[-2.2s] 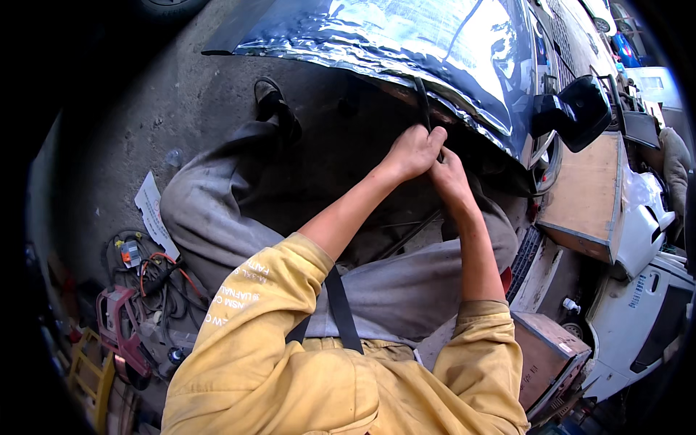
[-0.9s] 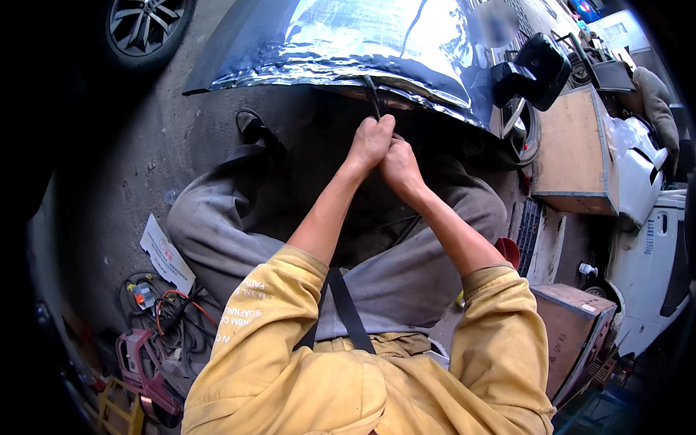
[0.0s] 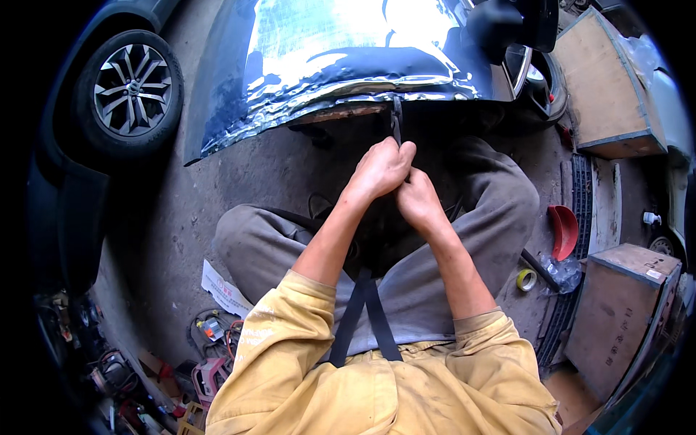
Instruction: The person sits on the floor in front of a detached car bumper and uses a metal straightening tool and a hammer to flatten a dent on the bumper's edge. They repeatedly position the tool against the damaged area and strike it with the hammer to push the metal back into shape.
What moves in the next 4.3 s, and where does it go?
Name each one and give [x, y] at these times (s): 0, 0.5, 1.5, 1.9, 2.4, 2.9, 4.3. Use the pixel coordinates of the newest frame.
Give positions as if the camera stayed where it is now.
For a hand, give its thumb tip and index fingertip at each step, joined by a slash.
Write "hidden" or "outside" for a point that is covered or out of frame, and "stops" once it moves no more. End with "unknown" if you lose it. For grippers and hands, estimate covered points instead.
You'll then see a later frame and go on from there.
black metal pliers: [397, 128] [395, 122] [398, 124] [390, 128] [393, 113] [398, 111] [377, 131]
left hand: [404, 145]/[392, 158] [400, 138]/[404, 149] [410, 132]/[408, 151] [405, 132]/[398, 155] [402, 125]/[391, 143] [403, 121]/[399, 139] [330, 98]/[338, 95]
right hand: [396, 175]/[390, 173] [388, 163]/[394, 153] [394, 171]/[391, 165] [386, 170]/[387, 161] [389, 162]/[384, 155] [397, 161]/[390, 156] [379, 152]/[387, 164]

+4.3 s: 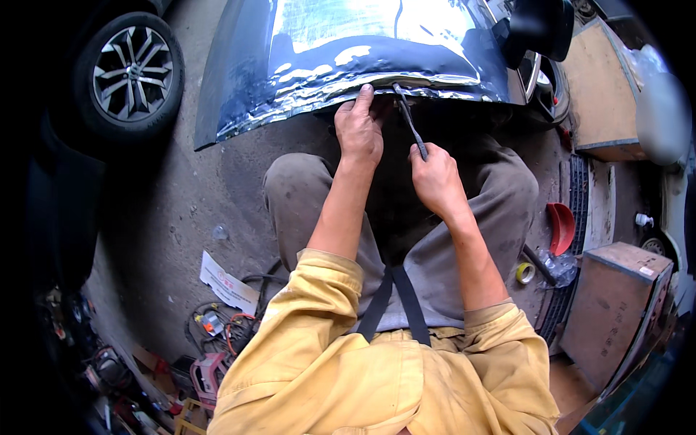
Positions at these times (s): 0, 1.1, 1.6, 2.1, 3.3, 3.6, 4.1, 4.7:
black metal pliers: [411, 125] [405, 205] [493, 272] [464, 245] hidden hidden hidden hidden
long flat steel bar: hidden hidden [500, 213] [500, 213] [519, 201] [485, 219] [462, 218] [448, 152]
left hand: [366, 88]/[373, 86] [336, 69]/[353, 63] [335, 67]/[347, 63] [340, 75]/[349, 71] [334, 80]/[349, 77] [343, 75]/[357, 74] [349, 83]/[359, 92] [343, 83]/[356, 89]
right hand: [413, 145]/[418, 157] [403, 222]/[404, 234] [504, 275]/[483, 276] [459, 255]/[468, 258] [514, 270]/[516, 268] [491, 283]/[489, 286] [472, 249]/[464, 257] [466, 180]/[472, 190]

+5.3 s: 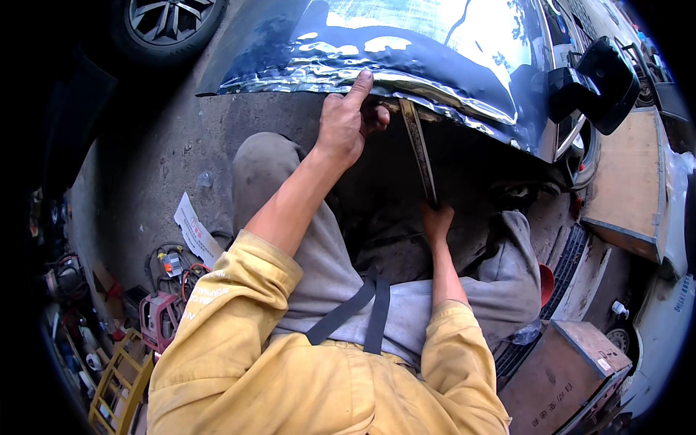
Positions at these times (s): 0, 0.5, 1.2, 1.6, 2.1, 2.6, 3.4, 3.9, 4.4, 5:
long flat steel bar: [425, 174] [428, 185] [425, 175] [417, 177] [408, 156] [402, 148] [426, 141] [416, 146] [425, 160] [439, 146]
left hand: [365, 72]/[378, 83] [393, 79]/[406, 94] [394, 77]/[401, 91] [390, 77]/[392, 106] [437, 159]/[435, 148] [429, 153]/[423, 164] [439, 146]/[432, 155] [434, 150]/[428, 161] [442, 158]/[428, 178] [451, 157]/[432, 173]
right hand: [423, 201]/[428, 206] [416, 207]/[419, 217] [416, 193]/[421, 203] [414, 192]/[419, 198] [411, 191]/[417, 190] [411, 196]/[428, 192] [384, 251]/[391, 242] [365, 248]/[366, 246] [353, 225]/[359, 218] [423, 283]/[431, 259]

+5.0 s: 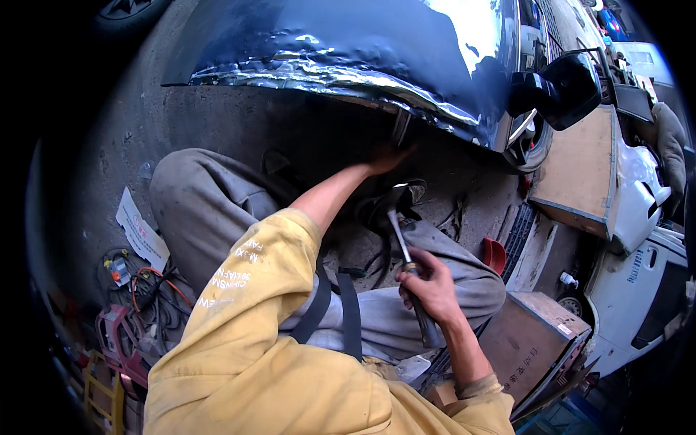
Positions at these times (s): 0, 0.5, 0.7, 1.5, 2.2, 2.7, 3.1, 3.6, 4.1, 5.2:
long flat steel bar: [399, 136] [404, 133] [403, 135] [402, 131] [404, 131] [408, 136] [404, 133] [397, 139] [331, 140] [337, 138]
body hammer with curved pick head: [407, 259] [421, 152] [541, 159] [431, 153] [437, 162] [600, 164] [617, 124] [437, 207] [411, 198] [407, 200]
left hand: [415, 148]/[394, 163] [418, 146]/[406, 153] [417, 149]/[403, 159] [416, 146]/[400, 158] [419, 146]/[402, 140] [419, 145]/[407, 141] [419, 147]/[403, 146] [408, 148]/[393, 159] [345, 147]/[332, 158] [353, 140]/[341, 152]
right hand: [401, 271]/[404, 247] [407, 173]/[419, 165] [510, 179]/[496, 161] [413, 179]/[417, 185] [421, 178]/[417, 191] [563, 160]/[541, 162] [592, 122]/[559, 128] [417, 218]/[414, 227] [393, 206]/[389, 221] [394, 213]/[390, 225]

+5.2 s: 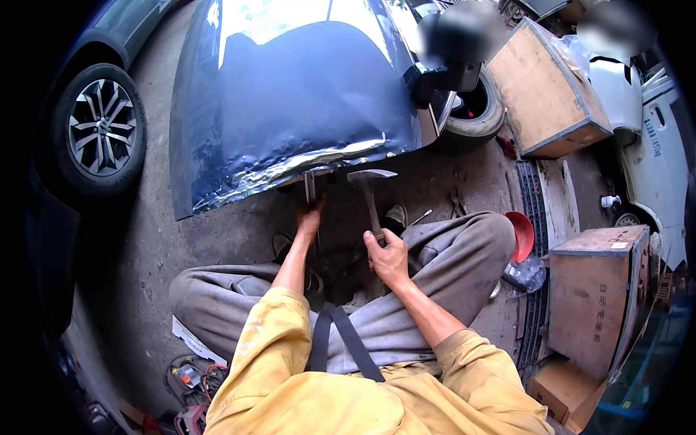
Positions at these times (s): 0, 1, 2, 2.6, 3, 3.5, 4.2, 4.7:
long flat steel bar: [311, 198] [284, 208] [276, 214] [304, 211] [370, 203] [486, 212] hidden hidden
body hammer with curved pick head: [373, 214] [358, 232] [366, 230] hidden hidden hidden hidden hidden
left hand: [323, 193]/[320, 207] [289, 189]/[302, 195] [282, 187]/[295, 195] [308, 182]/[321, 204] [266, 182]/[288, 179] [287, 160]/[297, 156] [304, 155]/[302, 152] [299, 157]/[301, 154]
right hand: [367, 229]/[372, 241] [351, 230]/[354, 234] [359, 236]/[365, 242] [328, 242]/[335, 237] [413, 212]/[420, 209] [521, 234]/[524, 230] [427, 269]/[431, 269] [410, 279]/[415, 279]

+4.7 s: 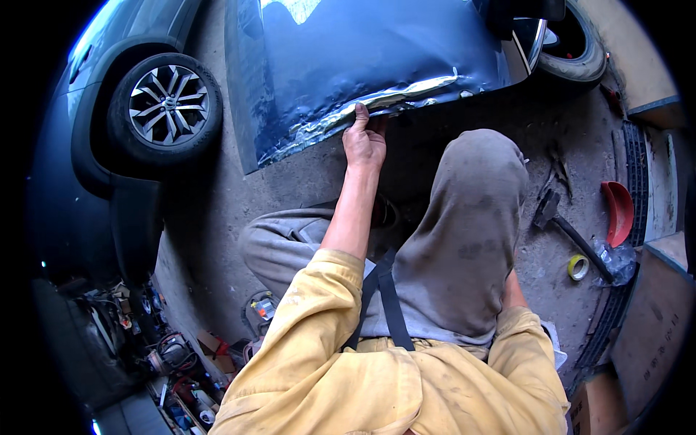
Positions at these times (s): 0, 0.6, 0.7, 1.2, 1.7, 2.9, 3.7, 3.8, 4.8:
black metal pliers: hidden hidden hidden hidden [499, 235] [580, 225] [379, 157] [381, 155] [386, 138]
long flat steel bar: hidden hidden hidden [503, 194] [523, 204] [529, 197] stops
left hand: [366, 97]/[370, 93] [368, 100]/[372, 95] [369, 101]/[372, 97] [365, 105]/[369, 99] [369, 106]/[392, 107] [346, 140]/[357, 134] [370, 152]/[388, 158] [372, 146]/[389, 153] [378, 128]/[382, 148]
right hand: [501, 237]/[506, 238] [490, 235]/[498, 234] [490, 235]/[498, 235] [491, 234]/[498, 240] [525, 228]/[526, 234] [599, 215]/[581, 212] [392, 183]/[397, 167] [398, 182]/[405, 165] [403, 171]/[401, 158]

